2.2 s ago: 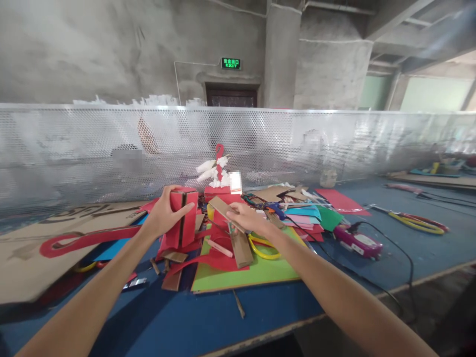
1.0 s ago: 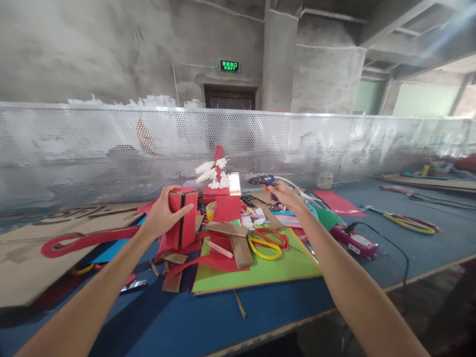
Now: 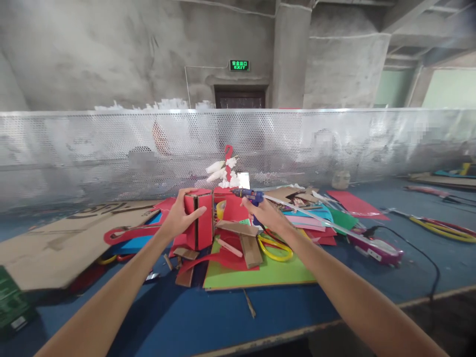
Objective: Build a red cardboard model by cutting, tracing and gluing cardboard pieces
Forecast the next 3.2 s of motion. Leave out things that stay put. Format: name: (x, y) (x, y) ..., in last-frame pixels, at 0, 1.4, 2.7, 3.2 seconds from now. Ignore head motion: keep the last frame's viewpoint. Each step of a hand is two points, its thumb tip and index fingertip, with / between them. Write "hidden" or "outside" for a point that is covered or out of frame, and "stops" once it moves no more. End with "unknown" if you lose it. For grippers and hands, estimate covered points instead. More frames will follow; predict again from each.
blue hot glue gun: (251, 197) (245, 195) (242, 195) (245, 193)
left hand: (204, 207)/(196, 192) (205, 208)/(197, 192) (199, 199)/(193, 189) (199, 199)/(194, 189)

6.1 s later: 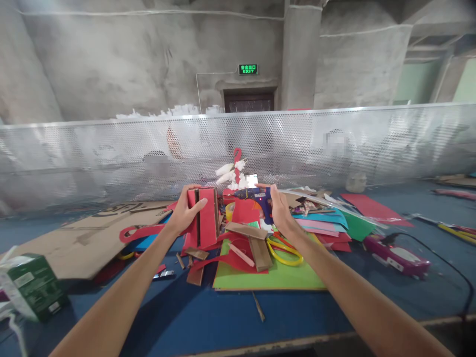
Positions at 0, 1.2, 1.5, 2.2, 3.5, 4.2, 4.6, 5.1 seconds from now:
blue hot glue gun: hidden (250, 198) (248, 200) (247, 201) (243, 206) (242, 208) (242, 207) (246, 205)

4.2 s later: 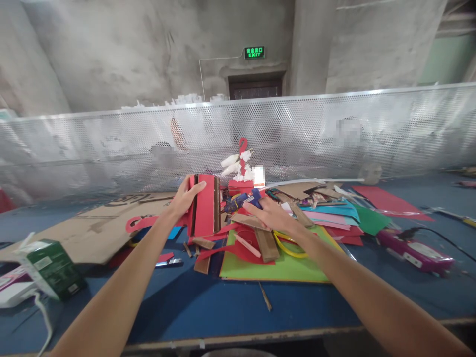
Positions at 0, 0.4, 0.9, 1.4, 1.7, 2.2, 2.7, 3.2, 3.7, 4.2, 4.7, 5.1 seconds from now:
right hand: (243, 204)/(258, 219) (251, 195)/(252, 198) (266, 178)/(253, 186) (262, 187)/(257, 200) (262, 187)/(267, 207) (247, 201)/(256, 216) (247, 202)/(257, 214) (244, 209)/(256, 222) (243, 212)/(257, 223) (245, 208)/(254, 216) (246, 210)/(255, 221) (245, 212)/(256, 220)

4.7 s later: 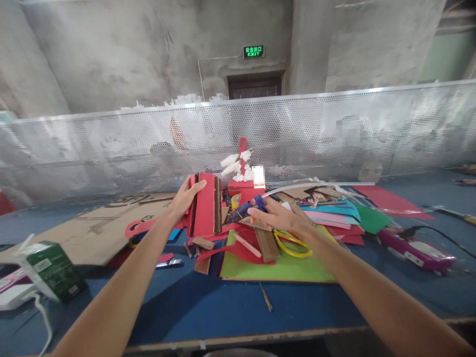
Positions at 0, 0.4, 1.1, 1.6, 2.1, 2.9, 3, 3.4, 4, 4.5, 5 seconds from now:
blue hot glue gun: (250, 207) (249, 208) (251, 199) (254, 193) (259, 188) (256, 190) (256, 191) (254, 194) (252, 196) (249, 201) (248, 206)
left hand: (206, 182)/(203, 183) (206, 182)/(203, 183) (210, 184)/(206, 185) (213, 186)/(209, 187) (217, 188)/(212, 189) (215, 188)/(211, 189) (215, 188)/(211, 188) (214, 187)/(209, 188) (212, 187)/(209, 187) (211, 185)/(206, 185) (209, 183)/(204, 184)
right hand: (246, 210)/(255, 221) (245, 212)/(256, 220) (248, 200)/(261, 213) (252, 194)/(265, 210) (257, 187)/(266, 205) (255, 191)/(266, 210) (254, 192)/(266, 210) (252, 194)/(265, 213) (251, 196)/(265, 214) (247, 202)/(262, 216) (244, 209)/(263, 222)

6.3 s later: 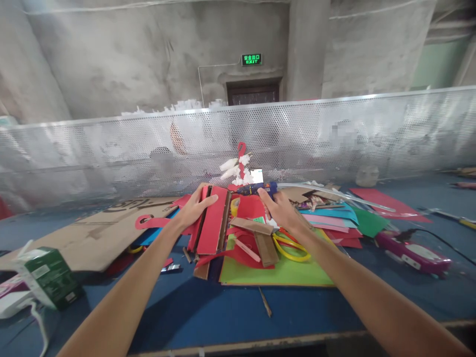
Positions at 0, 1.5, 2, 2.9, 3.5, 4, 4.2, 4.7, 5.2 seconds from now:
red cardboard box model: (210, 218) (207, 209) stops
blue hot glue gun: (259, 189) (250, 201) (268, 192) (284, 210) (299, 207) stops
brown cardboard strip: (251, 226) (251, 226) (251, 226) (251, 226) (251, 226) (246, 223) (247, 221) (266, 200) (254, 200)
left hand: (218, 196)/(213, 196) (206, 187)/(202, 183) (211, 190)/(204, 181) (213, 193)/(205, 182) stops
right hand: (259, 189)/(267, 209) (252, 201)/(263, 220) (263, 206)/(267, 205) (284, 222)/(294, 220) (298, 214)/(300, 208) (248, 228)/(254, 222) (251, 226)/(254, 222) (261, 200)/(263, 197) (251, 194)/(250, 198)

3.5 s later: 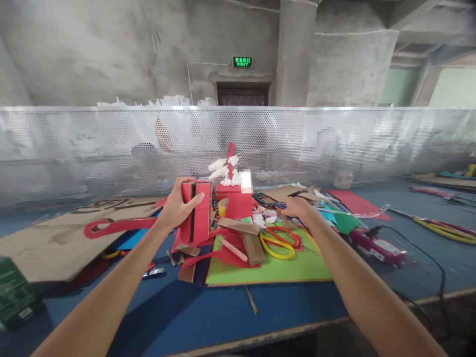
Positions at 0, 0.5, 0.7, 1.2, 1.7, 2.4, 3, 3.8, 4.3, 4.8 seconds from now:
red cardboard box model: (196, 212) (197, 213) (196, 214) (197, 213) (198, 211) (210, 210) (211, 214) stops
brown cardboard strip: (239, 226) (234, 223) (235, 221) (254, 201) (243, 201) (229, 207) (228, 210) stops
left hand: (202, 195)/(194, 182) (204, 196)/(195, 183) (203, 196)/(194, 183) (203, 195)/(194, 182) (203, 193)/(194, 181) (215, 203)/(205, 181) (215, 194)/(207, 183) (214, 191)/(205, 191) (214, 193)/(205, 187) (216, 196)/(206, 185)
right hand: (284, 215)/(285, 208) (236, 228)/(242, 222) (239, 226)/(242, 222) (249, 200)/(251, 198) (240, 195)/(238, 198) (227, 211)/(228, 197) stops

